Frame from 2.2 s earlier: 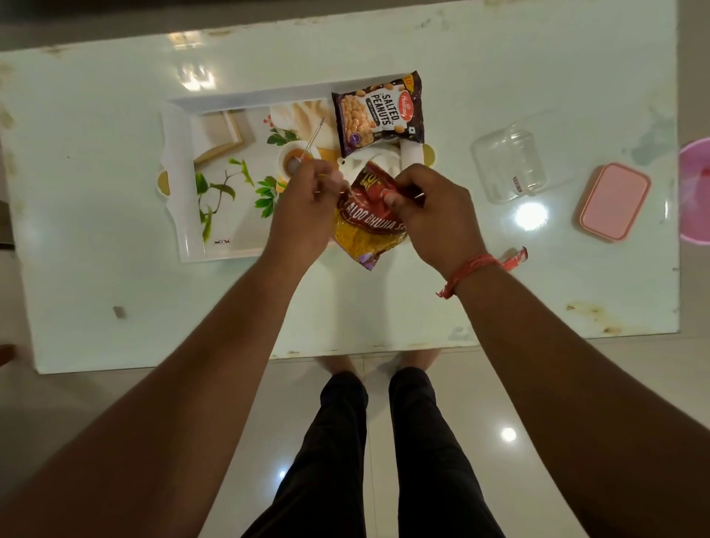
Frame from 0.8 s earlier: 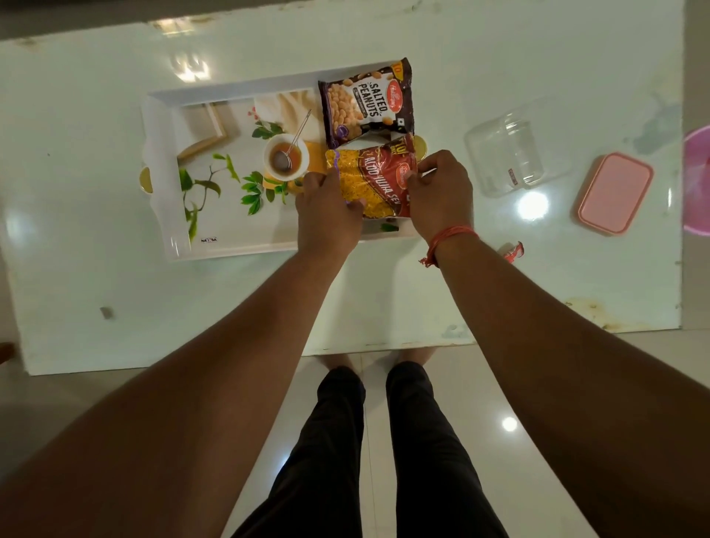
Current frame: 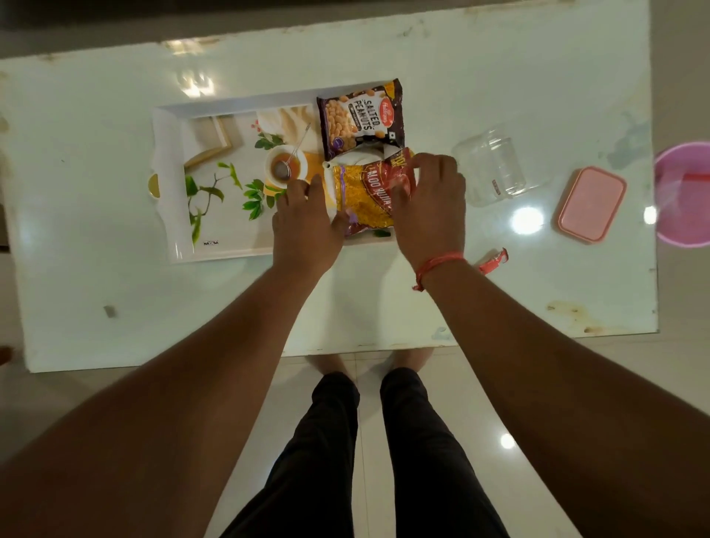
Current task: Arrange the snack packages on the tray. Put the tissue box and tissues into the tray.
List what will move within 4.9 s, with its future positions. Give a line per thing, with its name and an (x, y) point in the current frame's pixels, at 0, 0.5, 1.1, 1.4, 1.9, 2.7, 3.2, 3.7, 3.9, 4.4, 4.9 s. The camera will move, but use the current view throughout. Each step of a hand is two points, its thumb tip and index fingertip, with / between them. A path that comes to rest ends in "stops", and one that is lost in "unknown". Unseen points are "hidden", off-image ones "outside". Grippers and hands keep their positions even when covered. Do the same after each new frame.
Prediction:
red and yellow aloo bhujia packet: (369, 193) (391, 196) stops
wooden tissue holder: hidden outside outside outside outside (37, 160) (200, 176) stops
left hand: (347, 208)/(314, 172) (181, 223)/(147, 187) outside outside outside outside (176, 194)/(204, 189) (56, 154)/(83, 154) outside/(1, 182) outside outside
right hand: (398, 184)/(414, 162) (222, 208)/(245, 154) outside outside outside (1, 185)/outside (130, 179)/(140, 167) (162, 190)/(171, 134) (69, 189)/(50, 143) outside outside

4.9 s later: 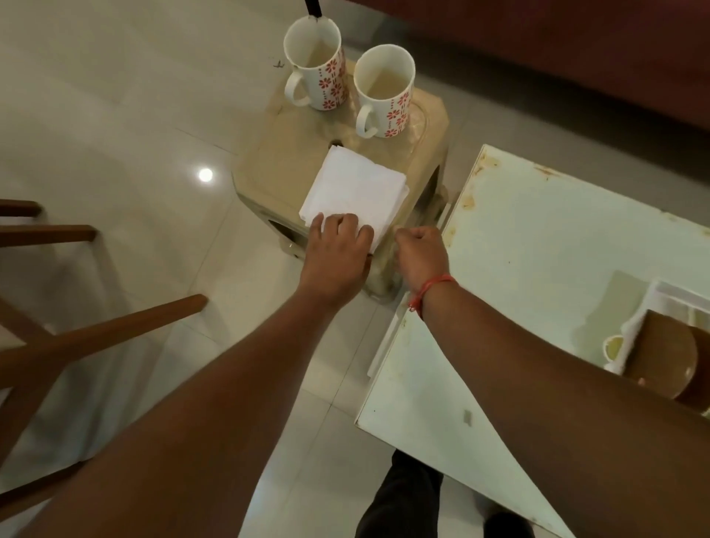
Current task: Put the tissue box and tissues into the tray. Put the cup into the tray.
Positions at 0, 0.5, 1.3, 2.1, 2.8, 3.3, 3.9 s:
stack of white tissues: (354, 195) (375, 218) (515, 409) (646, 434) (686, 392) (688, 384) (688, 384)
left hand: (364, 251)/(356, 239) (385, 264)/(384, 261) (497, 392)/(499, 391) (653, 416)/(654, 407) outside outside/(693, 303) (440, 209)/(417, 194)
right hand: (397, 228)/(400, 233) (383, 236)/(384, 239) (543, 414)/(541, 408) outside (678, 426)/(660, 414) (695, 462)/(673, 453) (528, 270)/(527, 267)

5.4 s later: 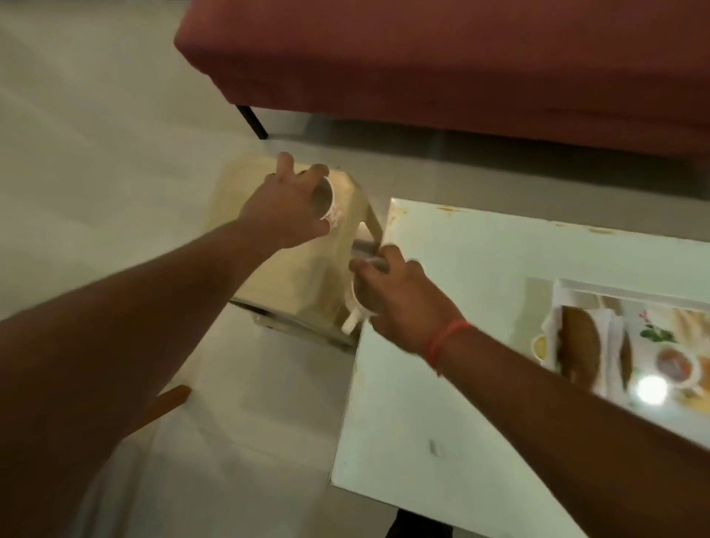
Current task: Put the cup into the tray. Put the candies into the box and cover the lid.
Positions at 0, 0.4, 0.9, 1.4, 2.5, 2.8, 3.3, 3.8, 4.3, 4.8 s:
white mug with red flowers: (322, 201) (561, 241) outside (701, 334) outside (695, 326) outside outside stops
white mug with red flowers: (366, 291) (534, 477) outside outside outside stops
left hand: (333, 227)/(322, 173) (572, 282)/(604, 209) outside outside (685, 370)/(692, 325) (679, 355)/(671, 328) (685, 343)/(668, 298) outside outside outside
right hand: (378, 316)/(353, 264) (560, 523)/(537, 439) outside outside outside outside outside outside outside outside

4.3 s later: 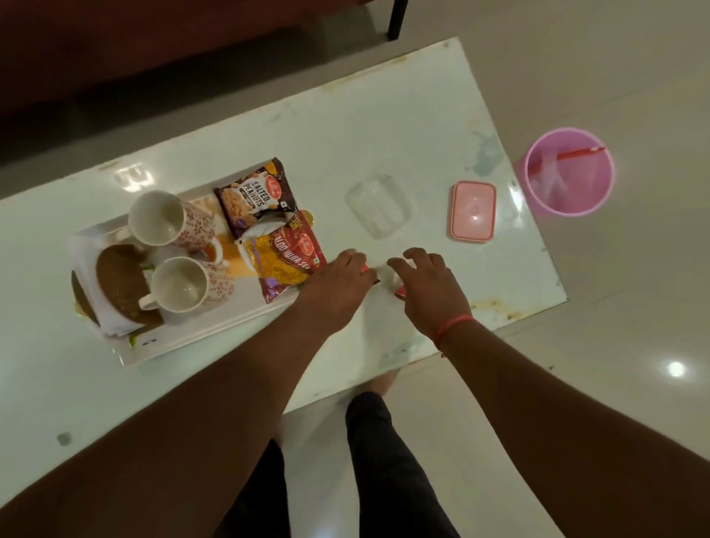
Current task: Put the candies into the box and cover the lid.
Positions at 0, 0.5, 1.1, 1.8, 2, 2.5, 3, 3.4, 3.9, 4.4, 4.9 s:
red wrapped candy: (367, 272) (380, 283) (391, 185) (389, 190) (389, 190) hidden hidden hidden hidden hidden hidden
red wrapped candy: (402, 292) (410, 272) (415, 200) (415, 200) (415, 200) hidden hidden hidden hidden hidden hidden
pink rectangular lid: (473, 211) (473, 211) (470, 204) (472, 201) (447, 177) (398, 194) (388, 197) (385, 191) (384, 191) (354, 201) (353, 202)
clear plastic box: (379, 205) (379, 205) (379, 205) (390, 198) (391, 194) (389, 204) (383, 193) (383, 196) (382, 197) (352, 207) (351, 207)
left hand: (350, 290)/(372, 267) (360, 282)/(369, 270) (395, 197)/(384, 188) (365, 201)/(366, 184) (362, 193)/(366, 178) (376, 203)/(370, 187) (368, 201)/(364, 183) (370, 188)/(358, 181) (371, 184)/(361, 176) (336, 189)/(328, 180) (338, 187)/(327, 179)
right hand: (411, 294)/(394, 264) (411, 273)/(413, 271) (458, 206)/(478, 196) (452, 223)/(482, 201) (440, 199)/(453, 178) (428, 200)/(424, 162) (409, 194)/(418, 170) (408, 195)/(406, 153) (402, 192)/(405, 155) (367, 202)/(378, 168) (367, 201)/(376, 164)

